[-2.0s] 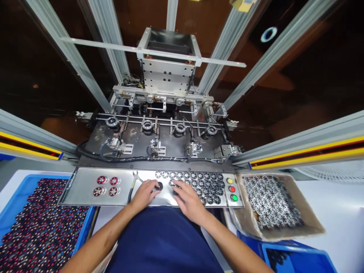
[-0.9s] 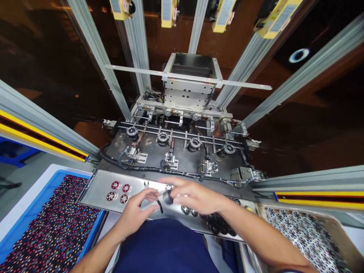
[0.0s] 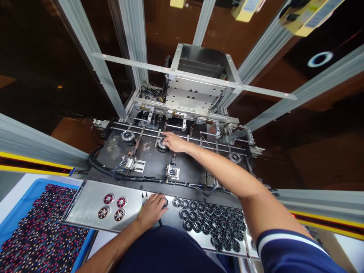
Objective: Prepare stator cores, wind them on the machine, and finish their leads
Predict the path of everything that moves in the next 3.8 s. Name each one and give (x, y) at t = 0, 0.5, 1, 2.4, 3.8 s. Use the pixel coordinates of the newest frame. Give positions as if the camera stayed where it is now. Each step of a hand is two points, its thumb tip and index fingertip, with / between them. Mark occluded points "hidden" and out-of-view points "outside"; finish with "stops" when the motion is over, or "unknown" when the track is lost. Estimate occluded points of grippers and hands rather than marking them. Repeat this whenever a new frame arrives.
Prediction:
black and silver stator core: (165, 202) (149, 202) (138, 208) (199, 233) (198, 150)
black and silver stator core: (188, 225) (188, 225) (188, 225) (188, 225) (175, 230)
left hand: (168, 208)/(168, 203) (149, 204)/(150, 200) (138, 213)/(142, 201) (175, 255)/(178, 234) (175, 238)/(174, 228)
right hand: (160, 145)/(158, 140) (159, 146)/(159, 142) (170, 149)/(162, 145) (205, 238)/(196, 238) (198, 154)/(196, 153)

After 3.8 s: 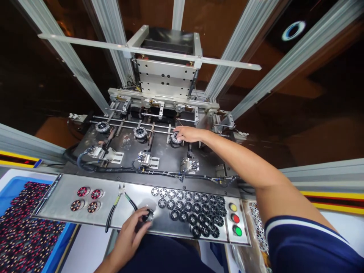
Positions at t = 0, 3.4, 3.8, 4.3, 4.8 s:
black and silver stator core: (148, 215) (213, 143) stops
right hand: (176, 140)/(175, 140) (214, 143)/(214, 137) (222, 157)/(213, 144) (218, 150)/(207, 138) (192, 144)/(177, 139)

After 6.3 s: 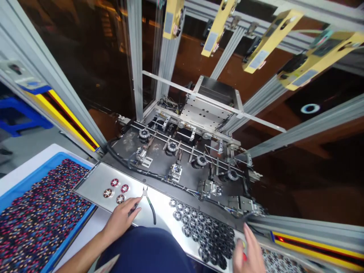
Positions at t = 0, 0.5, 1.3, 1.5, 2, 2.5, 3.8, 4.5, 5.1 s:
left hand: (139, 209)/(142, 200) (106, 183)/(99, 174) (113, 184)/(103, 174) (113, 184)/(106, 175) (112, 181)/(108, 175) stops
right hand: (240, 242)/(247, 227) outside/(244, 268) (238, 266)/(244, 256) stops

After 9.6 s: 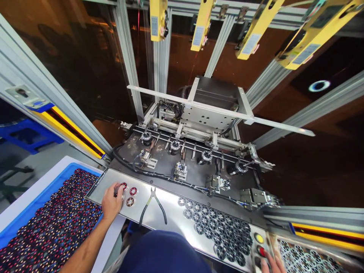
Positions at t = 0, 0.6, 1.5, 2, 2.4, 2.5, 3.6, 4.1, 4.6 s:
left hand: (122, 188)/(119, 183) (121, 188)/(116, 182) (106, 180)/(107, 175) (109, 176)/(112, 172) (116, 164)/(119, 161) (125, 155)/(127, 151) (146, 146)/(149, 138) (163, 156)/(164, 146) (175, 157)/(178, 147)

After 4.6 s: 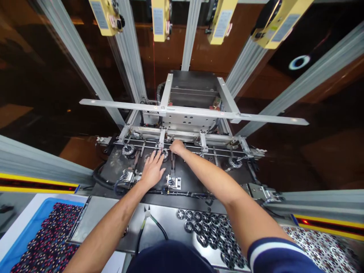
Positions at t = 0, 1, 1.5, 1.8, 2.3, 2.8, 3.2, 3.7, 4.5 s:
left hand: (163, 167)/(164, 155) (168, 166)/(169, 158) (194, 173)/(198, 162) (194, 174)/(200, 161) (191, 174)/(200, 161) (215, 177)/(216, 166) (235, 181)/(241, 171) (229, 178)/(240, 167) (228, 178)/(242, 168)
right hand: (164, 144)/(167, 142) (212, 157)/(213, 156) (203, 157)/(203, 155) unknown

